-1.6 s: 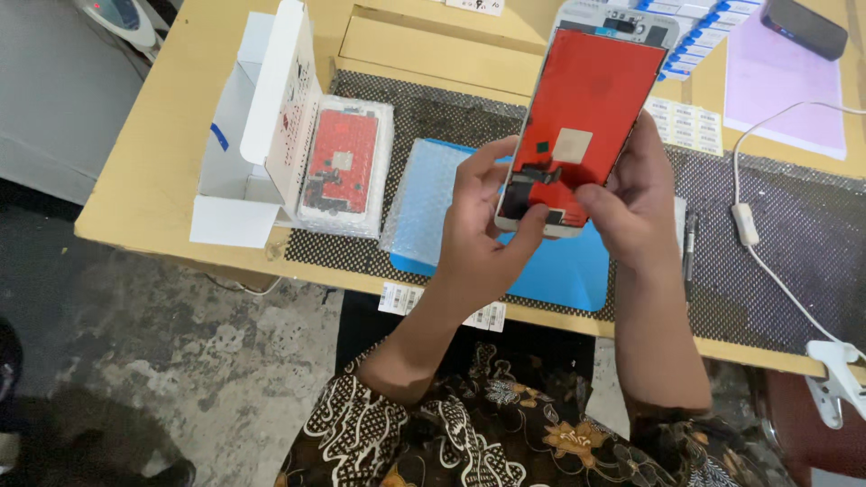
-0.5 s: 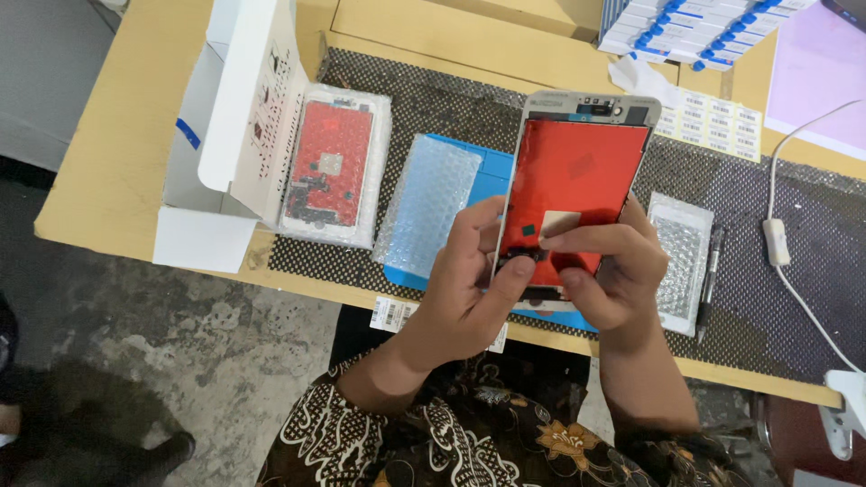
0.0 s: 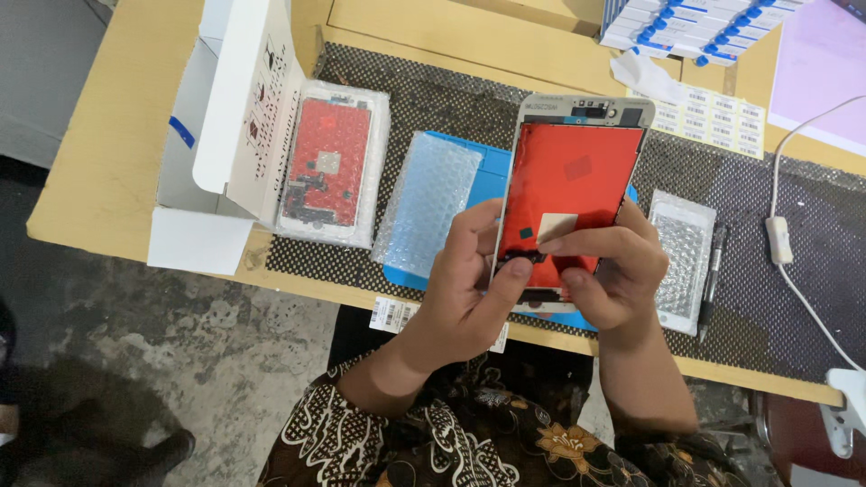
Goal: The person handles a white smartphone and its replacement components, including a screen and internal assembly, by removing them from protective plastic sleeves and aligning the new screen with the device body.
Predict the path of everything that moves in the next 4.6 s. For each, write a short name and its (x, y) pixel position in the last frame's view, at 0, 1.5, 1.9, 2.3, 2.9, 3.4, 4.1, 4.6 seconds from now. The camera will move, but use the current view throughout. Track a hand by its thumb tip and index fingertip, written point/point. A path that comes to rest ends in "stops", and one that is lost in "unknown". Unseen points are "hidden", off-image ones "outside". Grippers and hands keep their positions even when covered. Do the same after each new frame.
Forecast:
white-framed phone screen with red backing: (568, 196) (568, 198) (567, 196) (583, 186) (583, 182) (587, 176) (583, 181) (560, 183)
left hand: (520, 267)/(515, 206) (532, 284)/(521, 206) (529, 269)/(500, 188) (518, 265)/(510, 182) (530, 269)/(497, 180) (524, 246)/(503, 246) (498, 235)/(478, 187) (492, 229)/(473, 187)
right hand: (565, 277)/(547, 252) (570, 264)/(554, 243) (558, 249)/(561, 226) (570, 247)/(583, 220) (571, 239)/(591, 215) (570, 234)/(592, 209) (563, 237)/(584, 215) (556, 238)/(566, 216)

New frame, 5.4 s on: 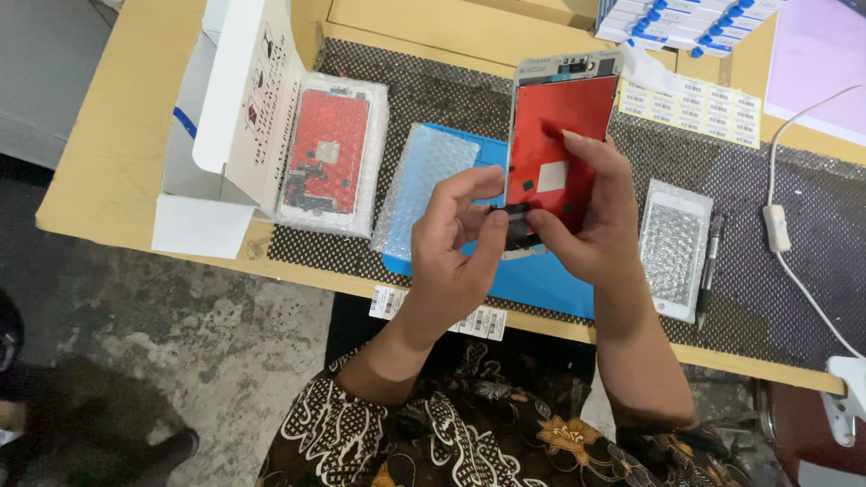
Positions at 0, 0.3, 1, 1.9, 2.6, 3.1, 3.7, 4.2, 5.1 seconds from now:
white-framed phone screen with red backing: (558, 153) (560, 154) (566, 157) (573, 161) stops
left hand: (490, 214)/(492, 170) (488, 226)/(489, 171) (540, 236)/(509, 183) (505, 229)/(500, 230) (504, 227)/(501, 218) (509, 232)/(498, 210) (512, 235)/(502, 215) (509, 234)/(500, 227) (518, 228)/(499, 218)
right hand: (531, 214)/(571, 143) (538, 213)/(582, 144) (551, 212)/(583, 148) (572, 204)/(600, 157) (573, 207)/(602, 160) (563, 236)/(595, 161) (564, 256)/(596, 166) (558, 235)/(593, 165) (551, 221)/(586, 171)

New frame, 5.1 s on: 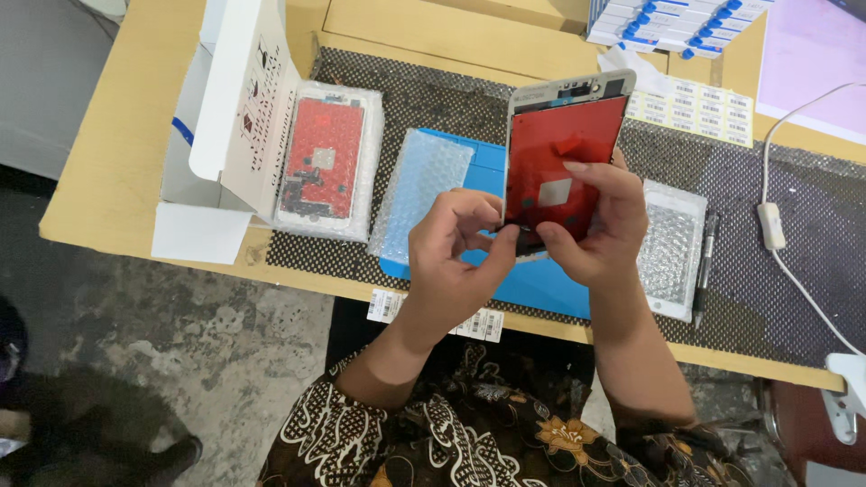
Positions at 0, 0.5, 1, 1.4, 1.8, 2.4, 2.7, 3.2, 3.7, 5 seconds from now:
white-framed phone screen with red backing: (562, 165) (556, 168) (555, 165) (557, 165) (559, 165) (560, 163) (560, 163) (545, 172) (570, 152) (551, 123)
left hand: (510, 229)/(491, 220) (510, 228)/(490, 221) (506, 225)/(487, 220) (504, 228)/(489, 224) (483, 238)/(489, 232) (512, 243)/(495, 229) (511, 234)/(494, 225) (501, 225)/(476, 198) (519, 259)/(491, 167) (508, 229)/(486, 162)
right hand: (542, 222)/(575, 172) (539, 224)/(572, 173) (554, 218)/(571, 168) (566, 212)/(570, 167) (563, 209)/(573, 161) (539, 226)/(580, 157) (540, 224)/(583, 161) (552, 214)/(560, 173) (585, 193)/(579, 156) (515, 221)/(560, 133)

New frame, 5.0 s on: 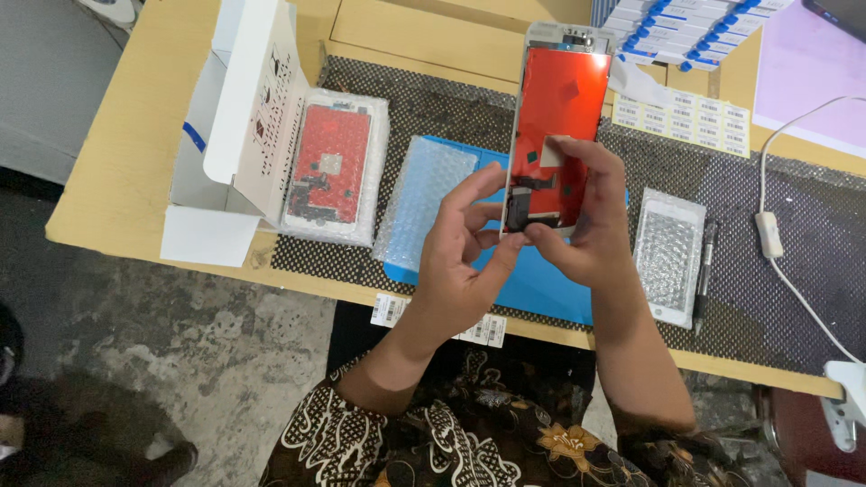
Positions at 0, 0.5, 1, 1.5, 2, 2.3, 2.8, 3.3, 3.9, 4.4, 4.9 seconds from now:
white-framed phone screen with red backing: (555, 133) (555, 134) (555, 140) (556, 144) (555, 144) (547, 146) (511, 151) (520, 153) (518, 153) (509, 151) (506, 153)
left hand: (512, 235)/(491, 170) (511, 237)/(477, 168) (508, 233)/(494, 176) (505, 234)/(512, 201) (506, 236)/(510, 203) (523, 246)/(476, 186) (513, 229)/(506, 194) (505, 219)/(506, 189) (513, 222)/(511, 192) (497, 210)/(500, 179) (500, 222)/(493, 186)
right hand: (520, 227)/(563, 142) (548, 229)/(575, 157) (544, 230)/(564, 166) (547, 234)/(558, 184) (549, 234)/(545, 188) (545, 237)/(559, 186) (522, 232)/(537, 205) (528, 210)/(524, 207) (528, 206)/(528, 209) (504, 208)/(515, 225) (515, 209)/(535, 252)

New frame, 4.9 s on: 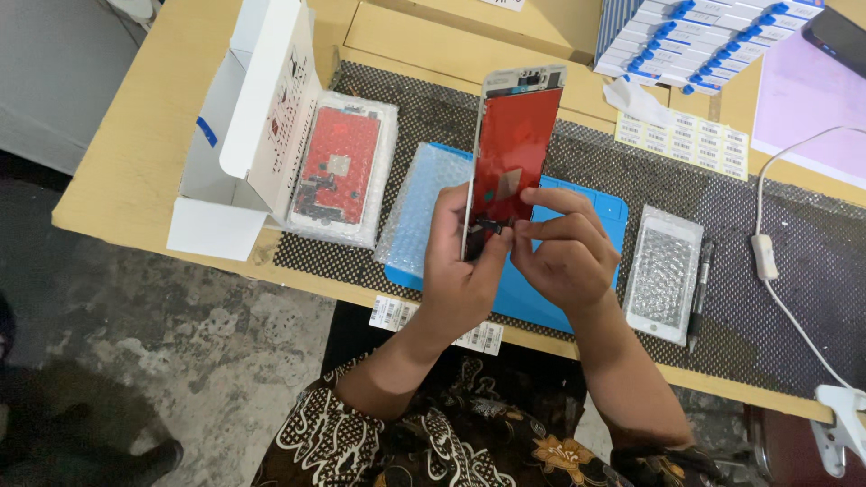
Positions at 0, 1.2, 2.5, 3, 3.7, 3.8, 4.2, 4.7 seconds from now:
white-framed phone screen with red backing: (511, 161) (480, 160) (456, 154) (455, 153) (423, 142) (421, 142) (424, 143) (462, 147)
left hand: (503, 227)/(498, 192) (493, 227)/(463, 185) (494, 244)/(445, 183) (484, 237)/(442, 182) (456, 225)/(418, 182) (452, 223)/(414, 180) (472, 227)/(419, 174) (480, 228)/(448, 177)
right hand: (518, 216)/(535, 259) (506, 221)/(533, 269) (490, 251)/(507, 286) (507, 257)/(505, 293) (492, 258)/(503, 293) (493, 263)/(503, 296) (496, 264)/(500, 299) (509, 274)/(515, 311)

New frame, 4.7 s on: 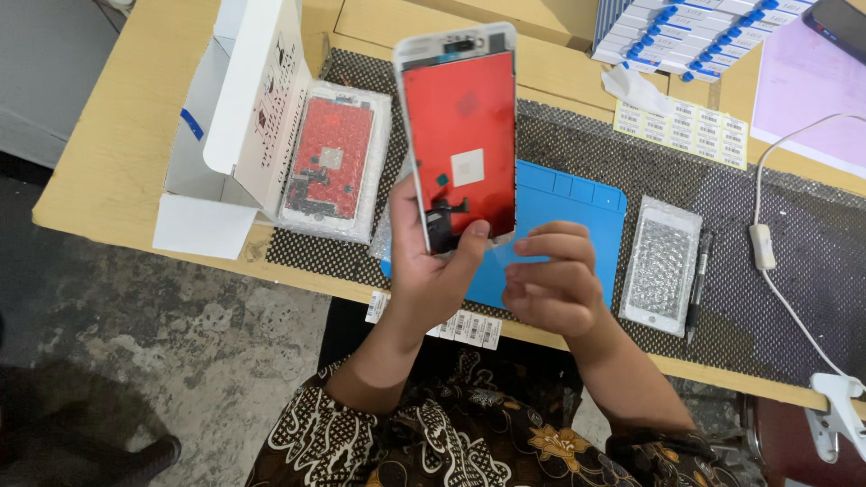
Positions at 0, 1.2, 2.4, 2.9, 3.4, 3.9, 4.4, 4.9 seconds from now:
white-framed phone screen with red backing: (461, 139) (505, 151) (547, 168) (548, 177) (548, 178) (531, 168) (535, 174) (538, 177)
left hand: (480, 224)/(447, 171) (504, 239)/(483, 183) (528, 259)/(519, 188) (499, 234)/(522, 199) (493, 222)/(517, 197) (489, 219)/(509, 187) (491, 217)/(516, 184) (496, 217)/(520, 193)
right hand: (510, 270)/(517, 308) (512, 250)/(547, 194) (554, 215)/(600, 183) (554, 219)/(596, 190) (543, 219)/(579, 197) (544, 215)/(571, 188) (548, 221)/(587, 192) (563, 218)/(619, 175)

